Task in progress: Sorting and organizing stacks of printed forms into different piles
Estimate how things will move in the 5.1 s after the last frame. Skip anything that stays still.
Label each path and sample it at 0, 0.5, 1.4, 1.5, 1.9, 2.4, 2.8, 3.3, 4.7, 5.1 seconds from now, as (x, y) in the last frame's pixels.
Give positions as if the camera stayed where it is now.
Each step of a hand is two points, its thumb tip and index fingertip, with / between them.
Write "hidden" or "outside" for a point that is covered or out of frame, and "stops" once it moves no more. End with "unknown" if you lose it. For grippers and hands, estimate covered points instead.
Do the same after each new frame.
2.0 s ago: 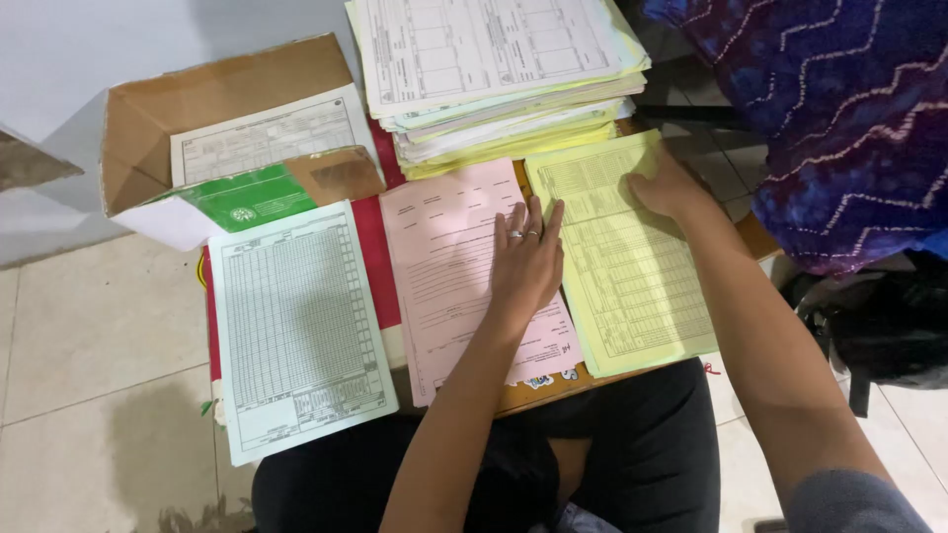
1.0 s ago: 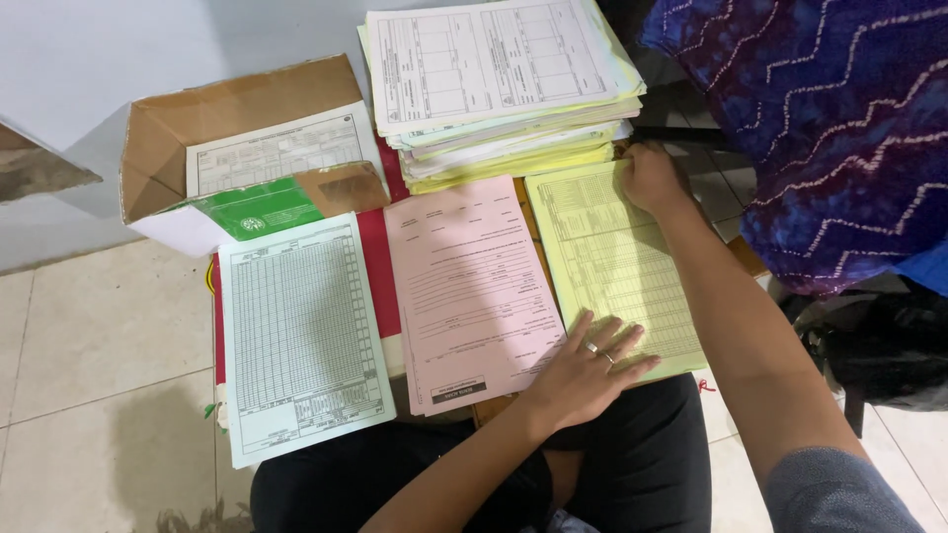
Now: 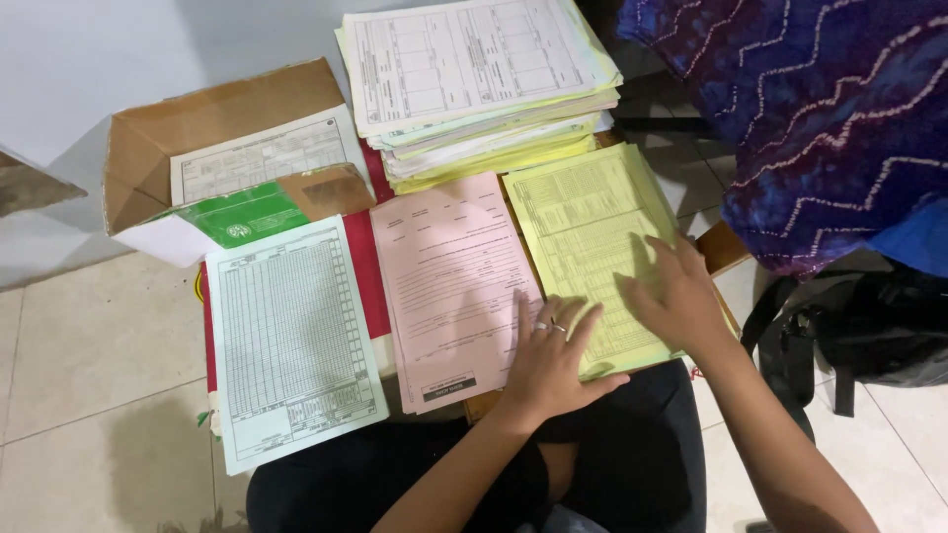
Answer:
left hand: (627, 382)/(600, 301) (621, 376)/(594, 295) (618, 379)/(596, 301) (618, 380)/(597, 301) (619, 379)/(577, 285) (566, 324)/(548, 289) (549, 323)/(540, 287) stops
right hand: (620, 286)/(644, 238) (655, 305)/(675, 264) (671, 292)/(688, 256) (669, 293)/(687, 257) (670, 292)/(686, 257) (668, 296)/(685, 258) (668, 296)/(685, 259) (665, 297)/(682, 258) (618, 300)/(628, 267) (614, 299)/(625, 272)

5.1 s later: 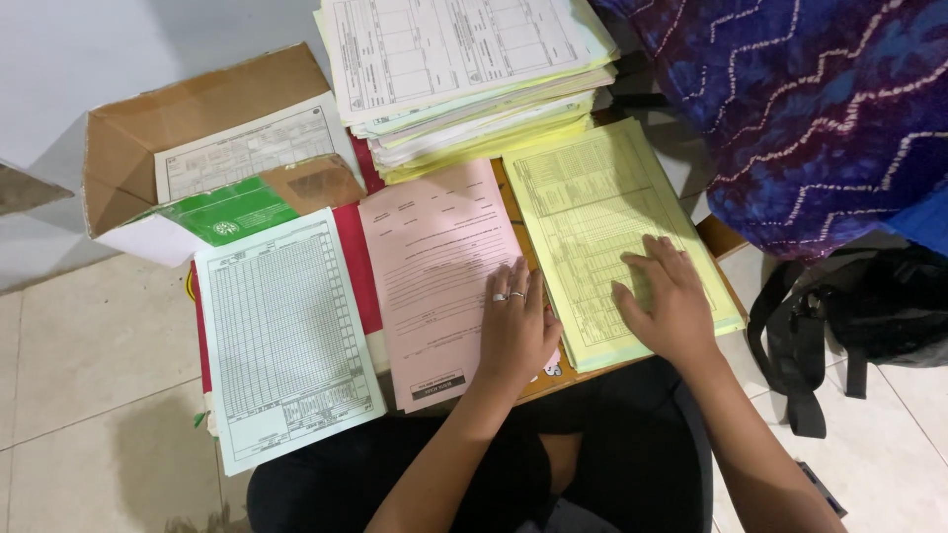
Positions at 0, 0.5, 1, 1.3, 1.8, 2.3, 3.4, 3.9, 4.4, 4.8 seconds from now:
left hand: (546, 315)/(537, 272) (442, 272)/(428, 237) (370, 266)/(368, 250) (369, 262)/(367, 247) (372, 261)/(371, 246) (369, 260)/(368, 246) (519, 386)/(499, 327) (514, 376)/(497, 342) (514, 373)/(497, 346) (513, 373)/(499, 350)
right hand: (616, 287)/(626, 259) (612, 282)/(623, 256) (503, 197)/(503, 181) (496, 202)/(504, 189) (488, 210)/(496, 191) (491, 208)/(499, 189) (498, 202)/(500, 193) (498, 204)/(494, 177) stops

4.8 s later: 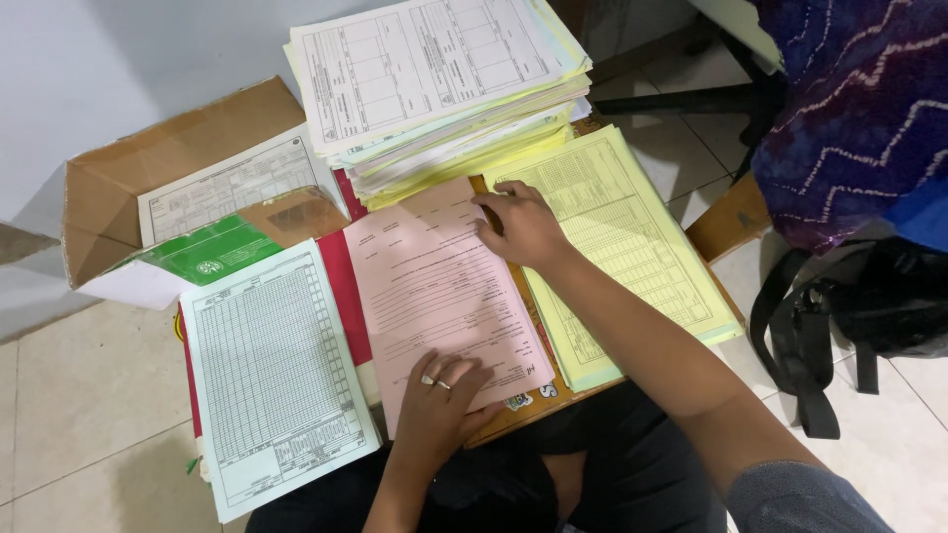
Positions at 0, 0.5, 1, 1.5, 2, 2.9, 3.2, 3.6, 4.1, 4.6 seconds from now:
white printed form: (431, 68) (431, 68) (421, 58) (421, 64) (416, 71) (438, 97) (477, 130) (492, 138) (501, 142) (487, 146)
left hand: (504, 398)/(487, 375) (413, 222)/(397, 202) (383, 146)/(385, 130) (380, 154)/(381, 130) (381, 141)/(383, 142) (448, 176)/(459, 171) (499, 219)/(505, 216) (495, 240)/(477, 212) (449, 229)/(407, 207) (418, 217)/(414, 204)
right hand: (479, 224)/(474, 199) (473, 223)/(481, 196) (480, 214)/(494, 203) (480, 212)/(494, 206) (480, 211)/(495, 205) (538, 162)/(511, 172) (522, 159)/(521, 176) (540, 158)/(535, 158) (547, 157)/(543, 158) (538, 159)/(534, 163)

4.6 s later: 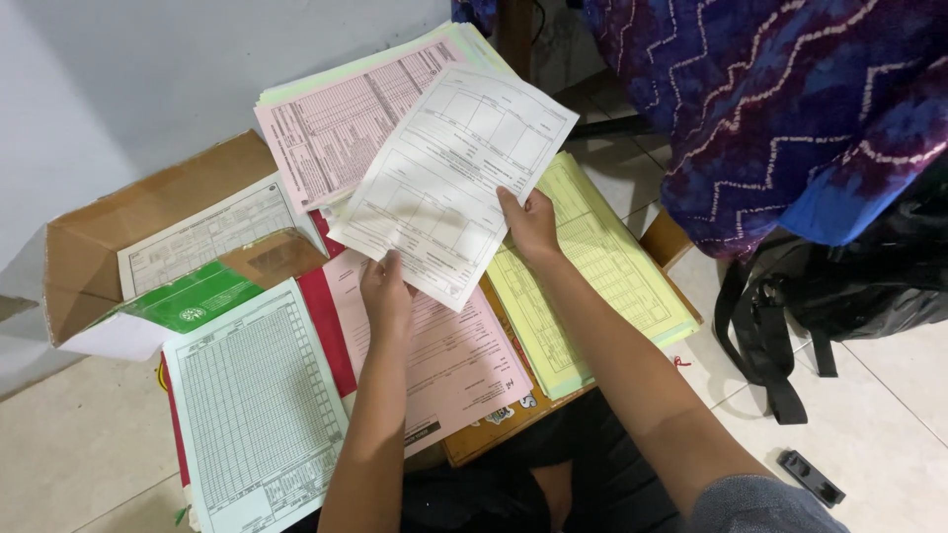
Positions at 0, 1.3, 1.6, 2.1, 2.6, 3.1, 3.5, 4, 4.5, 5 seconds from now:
white printed form: (453, 181) (261, 330) (240, 402) (245, 411) (261, 407) stops
left hand: (396, 249)/(391, 238) (221, 433)/(215, 449) (202, 504)/(202, 493) (214, 502)/(155, 496) (217, 502)/(175, 499) (232, 495)/(174, 505) (238, 486)/(163, 506) (214, 462)/(168, 488) (228, 452)/(187, 466) (228, 450)/(188, 463)

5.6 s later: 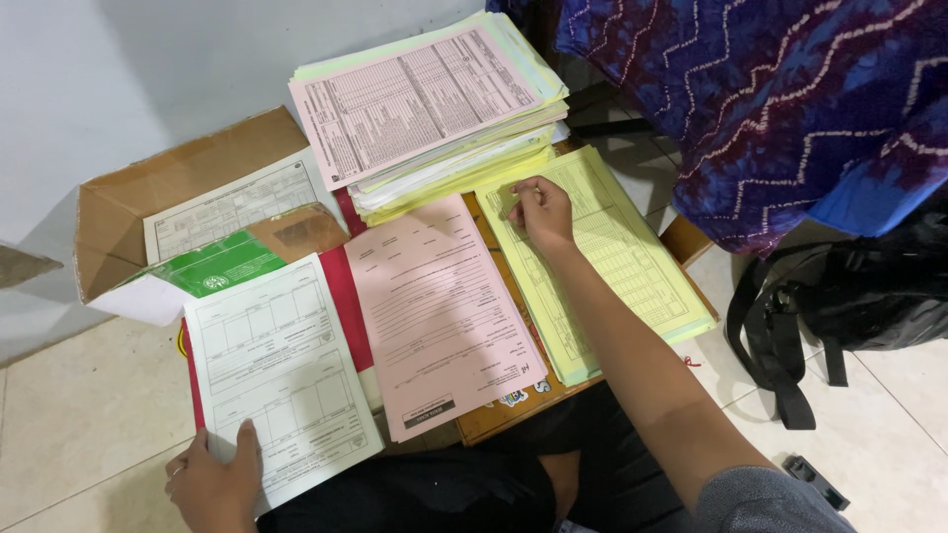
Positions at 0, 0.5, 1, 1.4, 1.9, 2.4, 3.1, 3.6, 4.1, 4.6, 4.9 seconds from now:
left hand: (245, 425)/(202, 433) (244, 426)/(202, 434) (246, 429)/(202, 435) (254, 431)/(202, 430) (349, 486)/(278, 408) (343, 482)/(287, 406) stops

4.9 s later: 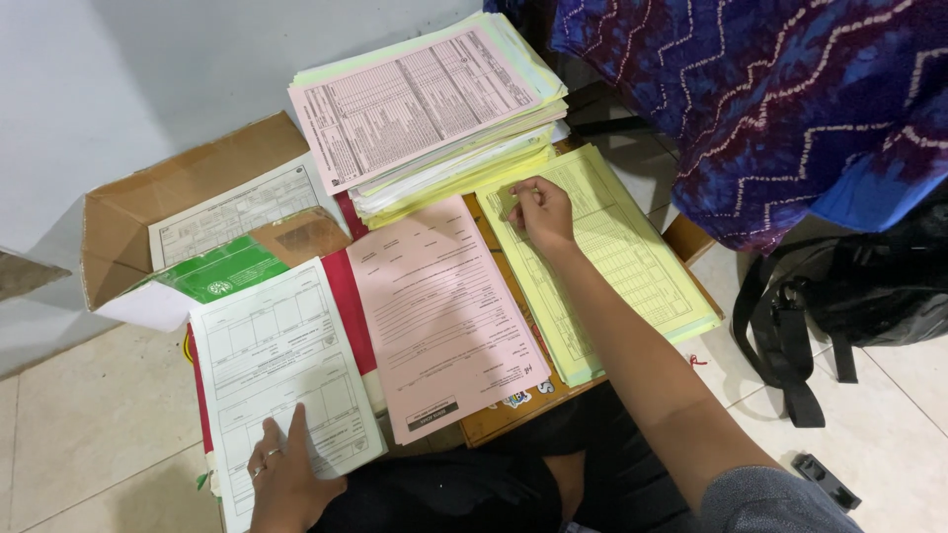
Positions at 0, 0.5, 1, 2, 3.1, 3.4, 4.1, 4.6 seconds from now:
pink form with dense tables: (415, 104) (415, 104) (415, 104) (407, 107) (425, 269) (443, 309) (443, 321) (454, 324)
left hand: (345, 484)/(292, 407) (373, 464)/(296, 405) (409, 348)/(376, 287) (374, 179)/(373, 162) (502, 322)/(500, 320) (537, 378)/(507, 337) (442, 351)/(402, 314) (409, 329)/(379, 302)
right hand: (521, 189)/(509, 194) (501, 212)/(494, 224) (477, 228)/(485, 207) (479, 228)/(488, 215) (497, 217)/(492, 213) (488, 215)/(489, 216) (480, 218)/(488, 220) (480, 231)/(490, 227)

